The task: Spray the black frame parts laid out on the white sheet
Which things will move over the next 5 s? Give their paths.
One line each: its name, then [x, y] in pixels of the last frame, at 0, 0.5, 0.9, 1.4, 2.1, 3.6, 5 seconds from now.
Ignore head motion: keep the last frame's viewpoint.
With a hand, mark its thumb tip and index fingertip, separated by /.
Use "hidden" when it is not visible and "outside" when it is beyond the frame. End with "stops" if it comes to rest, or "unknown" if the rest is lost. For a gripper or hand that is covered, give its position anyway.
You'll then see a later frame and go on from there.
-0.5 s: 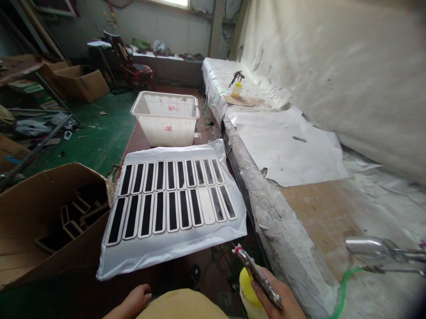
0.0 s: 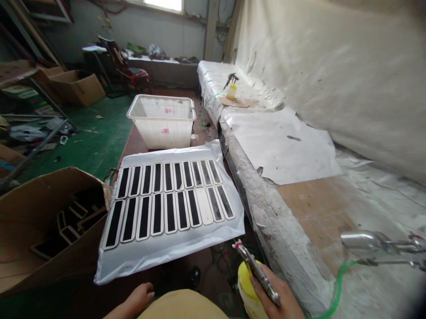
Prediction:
metal spray gun with yellow-lidded cup: [254, 278] [258, 289] [252, 271] [235, 262] [231, 260] [238, 305] [222, 271]
right hand: [252, 279]/[247, 270] [253, 288]/[252, 288] [249, 268]/[246, 259] [233, 258]/[229, 250] [229, 256]/[227, 250] [235, 307]/[232, 303] [219, 265]/[218, 262]

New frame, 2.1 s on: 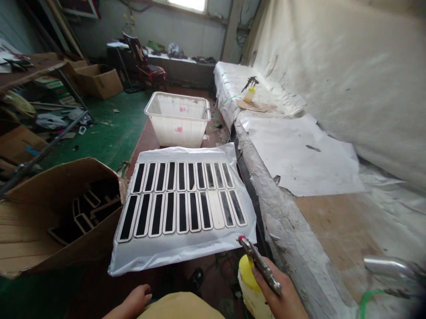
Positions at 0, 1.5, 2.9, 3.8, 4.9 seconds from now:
metal spray gun with yellow-lidded cup: [256, 275] outside [247, 286] [248, 270] [256, 294]
right hand: [254, 270]/[250, 263] outside [244, 279]/[242, 275] [244, 263]/[241, 256] [255, 289]/[249, 280]

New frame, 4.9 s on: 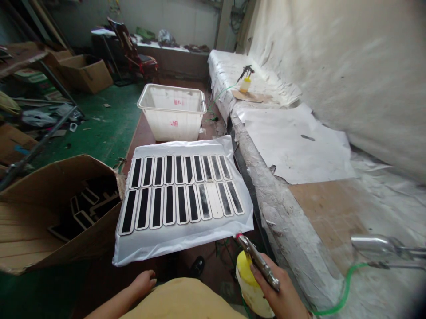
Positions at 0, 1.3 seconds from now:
metal spray gun with yellow-lidded cup: [254, 270] [242, 241]
right hand: [253, 266]/[247, 259] [241, 236]/[237, 231]

